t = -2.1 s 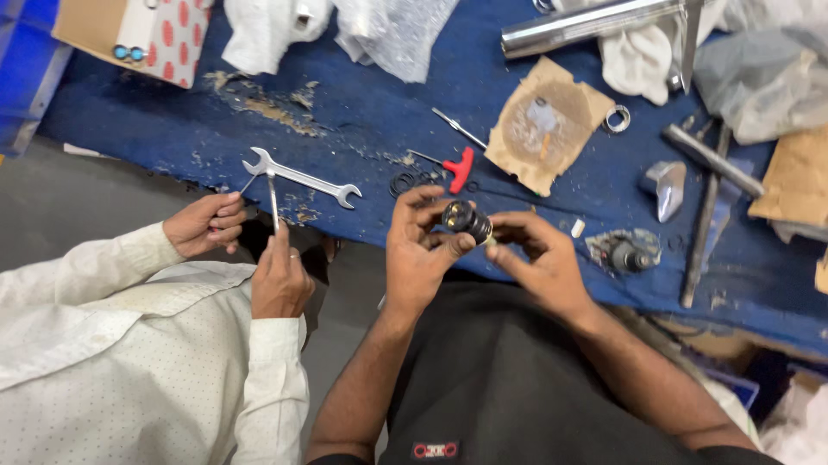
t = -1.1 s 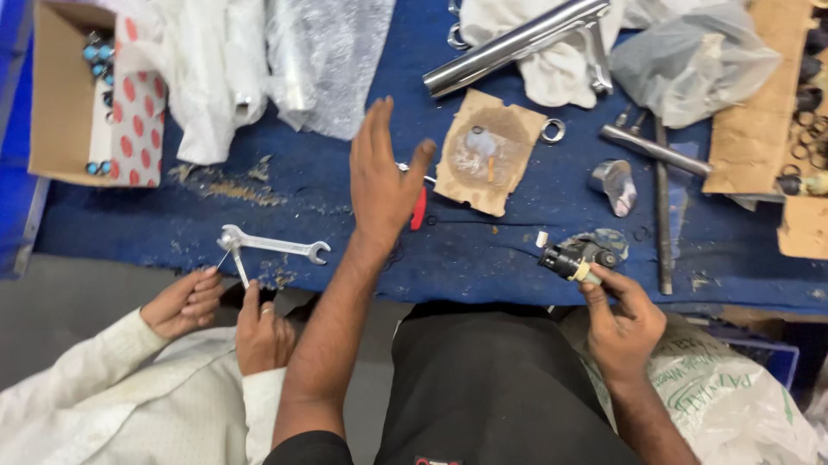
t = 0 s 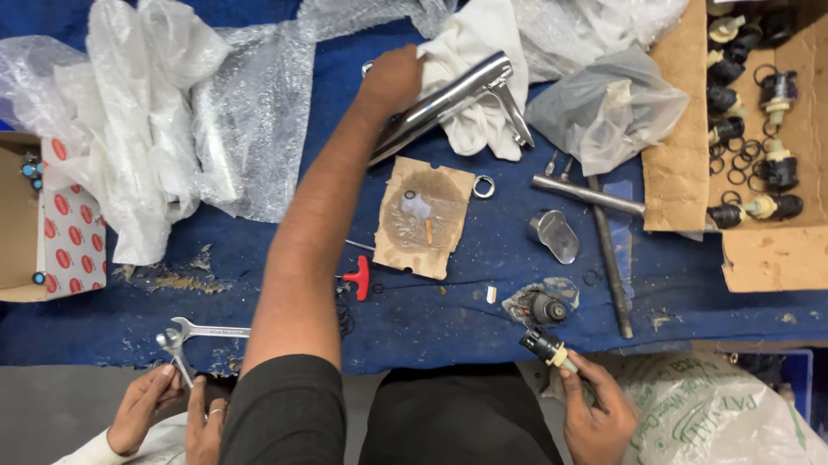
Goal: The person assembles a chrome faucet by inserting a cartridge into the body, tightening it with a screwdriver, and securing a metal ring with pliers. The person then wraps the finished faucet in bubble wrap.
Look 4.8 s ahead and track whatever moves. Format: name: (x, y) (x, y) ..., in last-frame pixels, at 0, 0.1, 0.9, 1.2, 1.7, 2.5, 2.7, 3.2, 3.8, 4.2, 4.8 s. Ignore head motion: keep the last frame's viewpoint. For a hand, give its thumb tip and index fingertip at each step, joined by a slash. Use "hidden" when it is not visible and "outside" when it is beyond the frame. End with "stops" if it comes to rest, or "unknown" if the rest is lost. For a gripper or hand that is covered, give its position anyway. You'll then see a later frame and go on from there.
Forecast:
black and cream faucet cartridge: (547, 349) (549, 349) (561, 339) (552, 318) (494, 262) (486, 301) (520, 290) (551, 303) (437, 315) (383, 350) (333, 400)
chrome faucet body with spout: (440, 106) (440, 106) (412, 86) (299, 158) (349, 404) (354, 385) (380, 353) (397, 122) (278, 269) stops
white cloth: (476, 78) (472, 75) (424, 197) stops
left hand: (425, 60)/(416, 60) (417, 80)/(409, 56) (462, 67)/(459, 3) (320, 142)/(277, 136) (390, 374)/(340, 362) (405, 360)/(365, 332) (417, 331)/(395, 311) (418, 128)/(397, 87) (457, 353)/(383, 309) (399, 368)/(322, 358) (379, 408)/(267, 390)
right hand: (565, 369)/(574, 353) (568, 370)/(578, 355) (575, 366)/(586, 350) (576, 337)/(584, 325) (532, 276)/(525, 259) (528, 323)/(539, 305) (556, 321)/(560, 303) (583, 315)/(585, 304) (475, 322)/(468, 324) (424, 350)/(420, 352) (404, 263)/(407, 225)

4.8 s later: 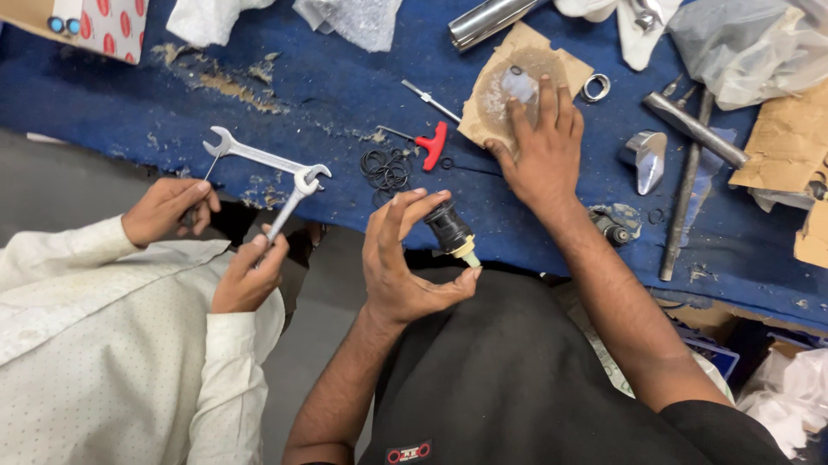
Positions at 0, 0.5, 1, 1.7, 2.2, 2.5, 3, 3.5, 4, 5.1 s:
black and cream faucet cartridge: (450, 230) (464, 237) (493, 246) (500, 239) (503, 233) (506, 226) (501, 225) (500, 225) (509, 226) (510, 218)
left hand: (477, 259)/(401, 189) (491, 264)/(420, 212) (520, 278)/(455, 228) (513, 263)/(473, 215) (524, 257)/(470, 212) (513, 248)/(480, 199) (517, 252)/(462, 197) (522, 256)/(463, 201) (534, 264)/(487, 202) (520, 248)/(501, 167)
right hand: (493, 146)/(516, 104) (545, 262)/(506, 221) (540, 276)/(506, 219) (496, 264)/(506, 213) (514, 255)/(514, 207) (497, 247)/(515, 199) (507, 244)/(511, 196) (505, 246)/(513, 194) (519, 242)/(519, 196) (588, 258)/(540, 219)

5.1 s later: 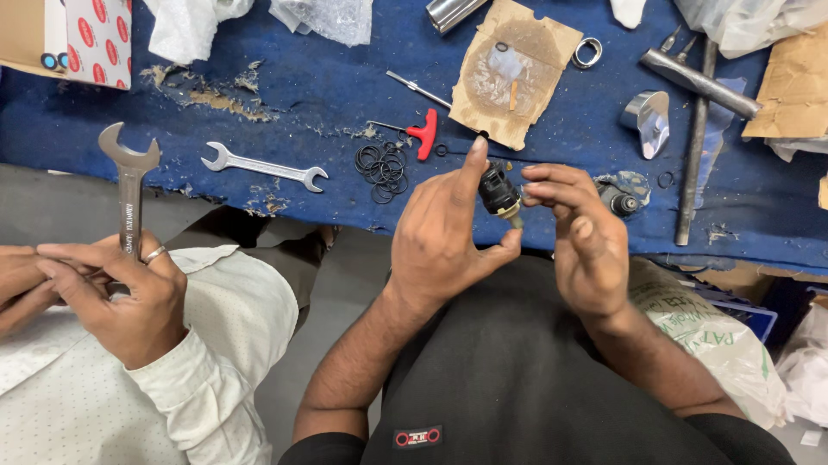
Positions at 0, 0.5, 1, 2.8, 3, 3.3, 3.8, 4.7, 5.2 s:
black and cream faucet cartridge: (499, 192) (507, 196) (519, 202) (411, 193) (424, 190) (508, 178) (695, 281) (671, 217) (576, 241)
chrome faucet body with spout: (453, 12) (453, 12) (453, 12) (453, 12) (453, 12) (453, 12) outside (447, 219) (498, 223)
left hand: (516, 222)/(480, 141) (523, 226)/(485, 151) (535, 231)/(497, 168) (441, 216)/(360, 172) (458, 215)/(373, 172) (522, 209)/(513, 155) outside (510, 195)/(475, 147) (540, 217)/(521, 137)
right hand: (584, 225)/(533, 190) (588, 236)/(543, 200) (551, 235)/(545, 194) outside unknown

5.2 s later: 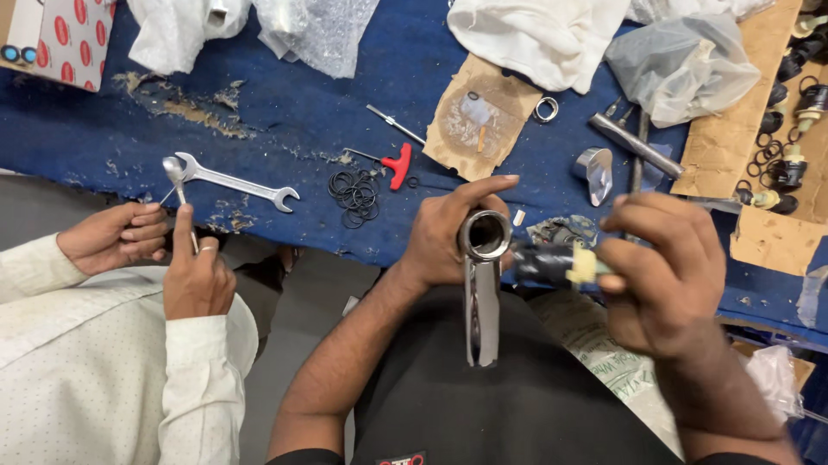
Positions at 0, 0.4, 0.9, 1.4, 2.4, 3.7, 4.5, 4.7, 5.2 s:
black and cream faucet cartridge: (559, 265) (512, 246) (519, 247) (534, 248) (455, 232) (548, 233) (558, 224) (563, 230) (564, 234)
chrome faucet body with spout: (483, 248) (480, 255) (475, 249) (474, 250) (466, 251) (438, 210) (431, 184) (419, 185) (436, 194)
chrome faucet lever handle: (595, 173) (595, 173) (595, 173) (595, 173) (595, 173) (620, 259) (594, 241) (613, 261) (609, 247)
left hand: (516, 246)/(509, 175) (535, 256)/(527, 187) (542, 256)/(524, 183) (534, 229)/(527, 181) (506, 241)/(467, 175) (543, 229)/(545, 166) (539, 212)/(550, 175) (534, 231)/(538, 199) (513, 267)/(554, 235)
right hand: (592, 266)/(602, 242) (534, 261)/(547, 223) (529, 269)/(530, 228) (537, 249)/(547, 233) (547, 221)/(588, 165) (597, 280)/(595, 206) (535, 255)/(584, 180) (568, 294)/(579, 207) (569, 280)/(568, 204)

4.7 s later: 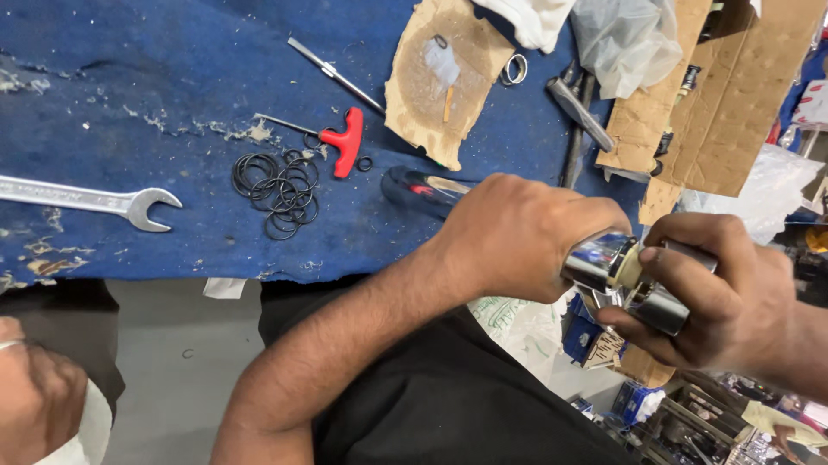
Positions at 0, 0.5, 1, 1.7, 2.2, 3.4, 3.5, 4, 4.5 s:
black and cream faucet cartridge: (630, 266) (628, 269) (636, 266) (628, 250) (599, 251) (632, 296) (638, 296) (627, 309) hidden
chrome faucet body with spout: (520, 230) (531, 231) (522, 237) (523, 229) (550, 240) (523, 257) (524, 256) (521, 260) (528, 257)
chrome faucet lever handle: (668, 294) (675, 284) (676, 283) (660, 268) (622, 267) (655, 308) (665, 309) (648, 324) (622, 302)
left hand: (598, 266)/(615, 235) (563, 299)/(609, 266) (611, 264)/(628, 194) (578, 275)/(605, 231) (553, 289)/(598, 250) (607, 289)/(635, 230) (595, 287)/(631, 232) (598, 308)/(622, 258) (570, 344)/(584, 304)
right hand: (601, 316)/(659, 248) (610, 306)/(655, 246) (632, 290)/(664, 229) (614, 279)/(656, 220) (592, 282)/(625, 223) (622, 315)/(645, 257) (633, 319)/(651, 265) (612, 322)/(636, 274) (585, 326)/(609, 277)

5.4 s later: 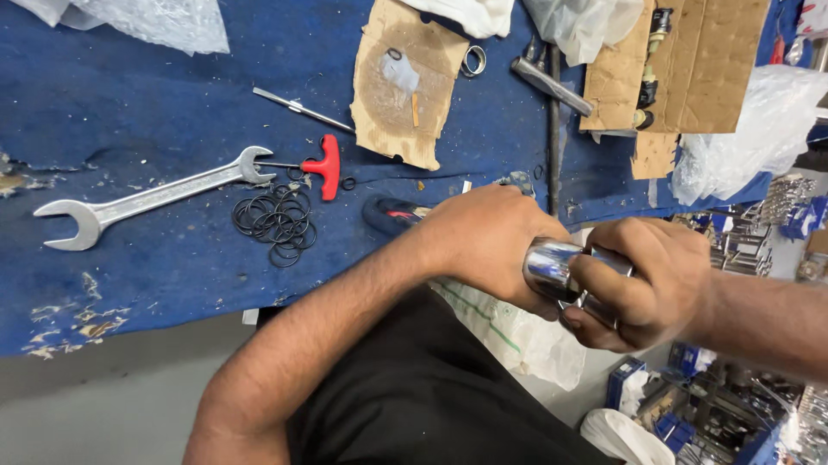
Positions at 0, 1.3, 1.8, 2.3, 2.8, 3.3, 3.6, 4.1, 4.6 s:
black and cream faucet cartridge: hidden hidden (538, 289) (503, 240) (506, 242) (561, 300) hidden hidden hidden
chrome faucet body with spout: (492, 249) (486, 248) (495, 267) (504, 245) (509, 246) (495, 343) (491, 345) (469, 339) (477, 337)
chrome faucet lever handle: (605, 278) (600, 274) (608, 308) (567, 218) (540, 160) stops
chrome metal ring: (474, 61) (474, 61) (474, 61) (474, 61) (500, 79) (593, 311) (589, 314) (559, 297) (566, 296)
left hand: (545, 316)/(550, 270) (545, 309)/(562, 261) (516, 321)/(556, 269) (516, 276)/(557, 205) (514, 239)/(536, 184) (495, 317)/(537, 258) (502, 326)/(540, 267) (482, 316)/(521, 255) (501, 313)/(542, 253)
right hand: (563, 299)/(579, 248) (557, 295)/(572, 246) (575, 329)/(603, 288) (498, 110)/(515, 83) (501, 98)/(508, 86) (585, 322)/(599, 294) (581, 316)/(592, 301) (549, 307)/(549, 276) (562, 313)/(554, 270)

